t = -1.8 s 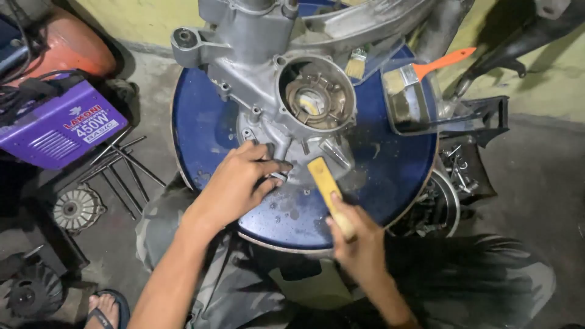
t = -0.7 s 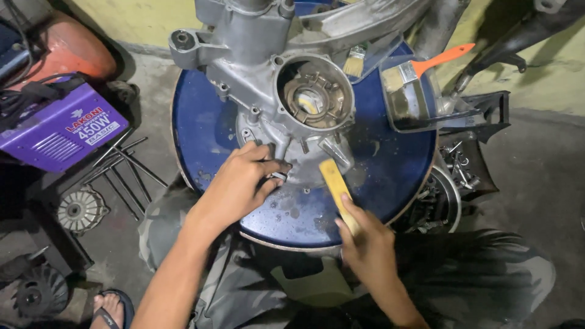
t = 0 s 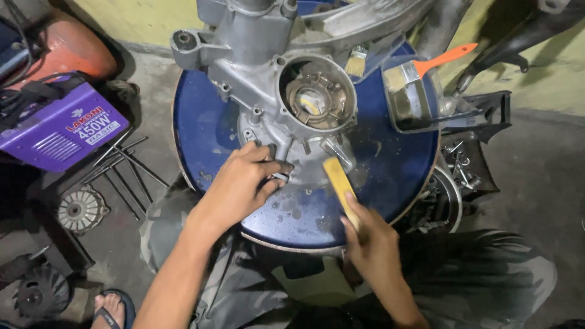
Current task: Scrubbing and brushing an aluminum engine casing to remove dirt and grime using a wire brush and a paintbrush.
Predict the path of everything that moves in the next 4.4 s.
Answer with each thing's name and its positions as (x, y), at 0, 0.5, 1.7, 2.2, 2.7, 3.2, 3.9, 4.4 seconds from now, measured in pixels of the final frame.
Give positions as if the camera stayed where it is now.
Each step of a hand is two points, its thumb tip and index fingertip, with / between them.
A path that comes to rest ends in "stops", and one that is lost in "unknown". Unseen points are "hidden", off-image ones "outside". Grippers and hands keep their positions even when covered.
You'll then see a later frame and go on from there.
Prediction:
yellow wooden wire brush: (346, 200) (347, 208) (357, 193) (311, 188) (306, 183) stops
orange-handled paintbrush: (427, 66) (427, 66) (427, 66) (427, 66) (427, 66) (436, 57) (458, 89) (456, 98)
left hand: (284, 187)/(289, 168) (285, 186)/(289, 170) (298, 190)/(294, 171) (319, 197)/(309, 191) (305, 190)/(292, 195) stops
right hand: (345, 224)/(350, 198) (348, 232)/(350, 205) (360, 222)/(361, 191) (317, 219)/(324, 180) (462, 69)/(482, 56) (458, 42)/(462, 42) (477, 92)/(483, 86) (475, 97)/(476, 100)

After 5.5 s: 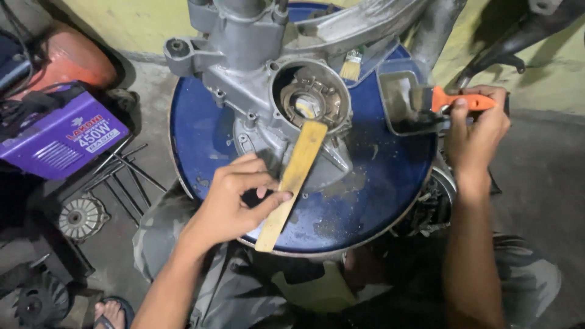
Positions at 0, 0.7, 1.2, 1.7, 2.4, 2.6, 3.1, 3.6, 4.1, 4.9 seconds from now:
yellow wooden wire brush: (292, 186) (267, 177) (262, 178) (265, 178) (257, 180) (254, 177) (250, 178) stops
orange-handled paintbrush: (447, 101) (378, 163) (373, 157) (337, 166) (357, 159) (352, 168) (380, 158) (376, 156) (372, 158) (320, 189)
left hand: (292, 195)/(278, 196) (261, 181)/(253, 192) (255, 183)/(252, 187) (259, 184)/(254, 190) (251, 185)/(244, 192) (247, 183)/(244, 189) (242, 184)/(239, 191) stops
right hand: (463, 104)/(469, 94) (406, 148)/(408, 147) (402, 149)/(405, 146) (357, 157)/(362, 152) (388, 152)/(392, 147) (368, 164)/(360, 163) (415, 152)/(422, 151) (405, 144)/(409, 147) (408, 145)/(416, 143) (319, 186)/(335, 191)

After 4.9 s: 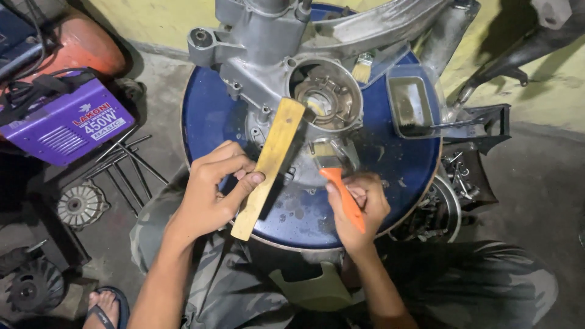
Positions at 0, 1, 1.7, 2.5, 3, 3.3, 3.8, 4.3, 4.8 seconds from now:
yellow wooden wire brush: (268, 169) (265, 168) (264, 169) (265, 169) (265, 168) (268, 170) (261, 164) (251, 160) (252, 158)
orange-handled paintbrush: (336, 182) (340, 184) (335, 185) (328, 195) (336, 211) (334, 206) (342, 201) (309, 159) (378, 178)
left hand: (262, 173)/(253, 182) (260, 171)/(250, 181) (258, 172)/(250, 182) (260, 172)/(250, 182) (260, 172)/(250, 182) (263, 173)/(254, 184) (254, 167)/(247, 180) (244, 161)/(238, 178) (243, 158)/(240, 175)
right hand: (330, 182)/(346, 188) (344, 182)/(341, 194) (334, 182)/(338, 196) (326, 200)/(332, 210) (333, 220)/(339, 226) (332, 210)/(337, 215) (338, 205)/(349, 201) (311, 162)/(307, 160) (373, 174)/(384, 174)

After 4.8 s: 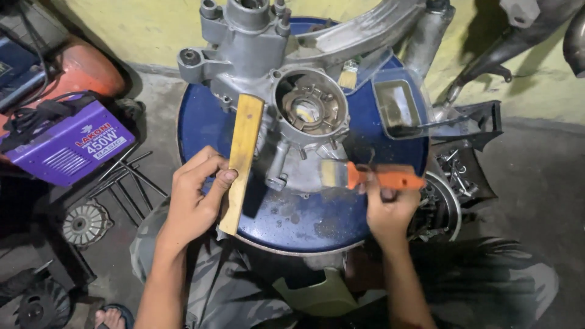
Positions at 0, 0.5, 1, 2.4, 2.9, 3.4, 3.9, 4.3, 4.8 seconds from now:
yellow wooden wire brush: (241, 164) (250, 168) (252, 169) (265, 169) (256, 161) (254, 159) (253, 156) (253, 158) (242, 150)
orange-handled paintbrush: (367, 177) (330, 182) (353, 169) (348, 206) (359, 193) (328, 186) (333, 185) (334, 187) (321, 179)
left hand: (232, 165)/(231, 181) (241, 168)/(238, 183) (244, 171)/(239, 185) (257, 172)/(252, 182) (237, 160)/(246, 177) (244, 162)/(240, 178) (252, 165)/(239, 176) (252, 166)/(239, 178) (235, 157)/(232, 172)
right hand: (362, 174)/(373, 173) (324, 174)/(334, 184) (353, 161)/(361, 177) (339, 208)/(348, 207) (351, 191)/(362, 194) (335, 193)/(324, 186) (331, 191)/(322, 192) (331, 192)/(323, 192) (317, 177)/(316, 176)

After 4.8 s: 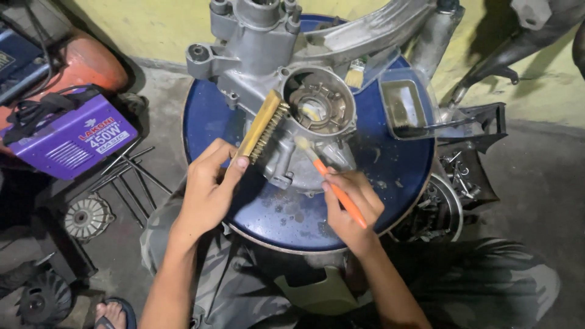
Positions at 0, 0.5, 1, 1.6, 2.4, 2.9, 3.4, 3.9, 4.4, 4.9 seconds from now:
yellow wooden wire brush: (250, 149) (247, 152) (250, 152) (259, 149) (264, 151) (266, 150) (265, 149) (257, 145) (253, 141) (252, 142)
orange-handled paintbrush: (328, 179) (317, 193) (336, 215) (339, 213) (376, 204) (332, 171) (336, 182) (320, 185) (306, 187) (327, 177)
left hand: (242, 155)/(239, 171) (242, 158)/(239, 172) (246, 157)/(240, 174) (254, 155)/(248, 171) (261, 157)/(253, 171) (261, 157)/(253, 170) (261, 157)/(253, 171) (254, 152)/(247, 168) (245, 151)/(242, 166) (247, 150)/(243, 166)
right hand: (324, 177)/(323, 176) (311, 199)/(310, 195) (335, 221)/(331, 218) (339, 214)/(337, 217) (371, 203)/(377, 206) (323, 173)/(325, 170) (331, 186)/(331, 184) (312, 194)/(310, 189) (297, 192)/(297, 192) (325, 180)/(324, 182)

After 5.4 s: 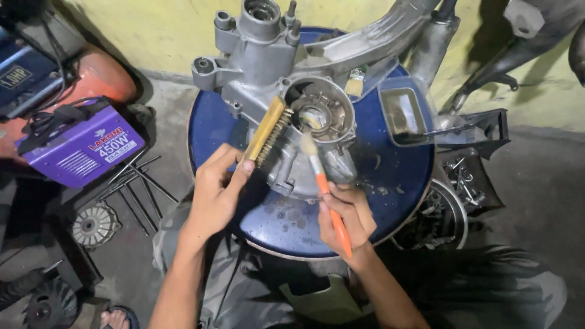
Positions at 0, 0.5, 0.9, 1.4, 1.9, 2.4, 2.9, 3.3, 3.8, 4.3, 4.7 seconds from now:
yellow wooden wire brush: (254, 152) (256, 151) (255, 150) (251, 149) (252, 149) (252, 149) (261, 150) (259, 164) (251, 160) (275, 154) (282, 154)
orange-handled paintbrush: (326, 192) (322, 187) (315, 185) (322, 191) (309, 195) (316, 195) (350, 182) (353, 166) (343, 182) (364, 185) (336, 186)
left hand: (249, 159)/(245, 175) (248, 160)/(247, 173) (248, 157)/(244, 173) (244, 159)/(242, 174) (245, 157)/(243, 171) (245, 156)/(244, 170) (255, 159)/(251, 170) (253, 170)/(249, 181) (250, 168)/(244, 176) (269, 164)/(260, 172) (276, 166)/(266, 172)
right hand: (324, 200)/(323, 197) (320, 191)/(318, 191) (312, 187)/(311, 189) (318, 190)/(315, 189) (306, 203)/(304, 205) (318, 208)/(323, 207) (346, 192)/(352, 194) (348, 176)/(356, 180) (344, 191)/(344, 190) (364, 186)/(358, 189) (335, 190)/(333, 193)

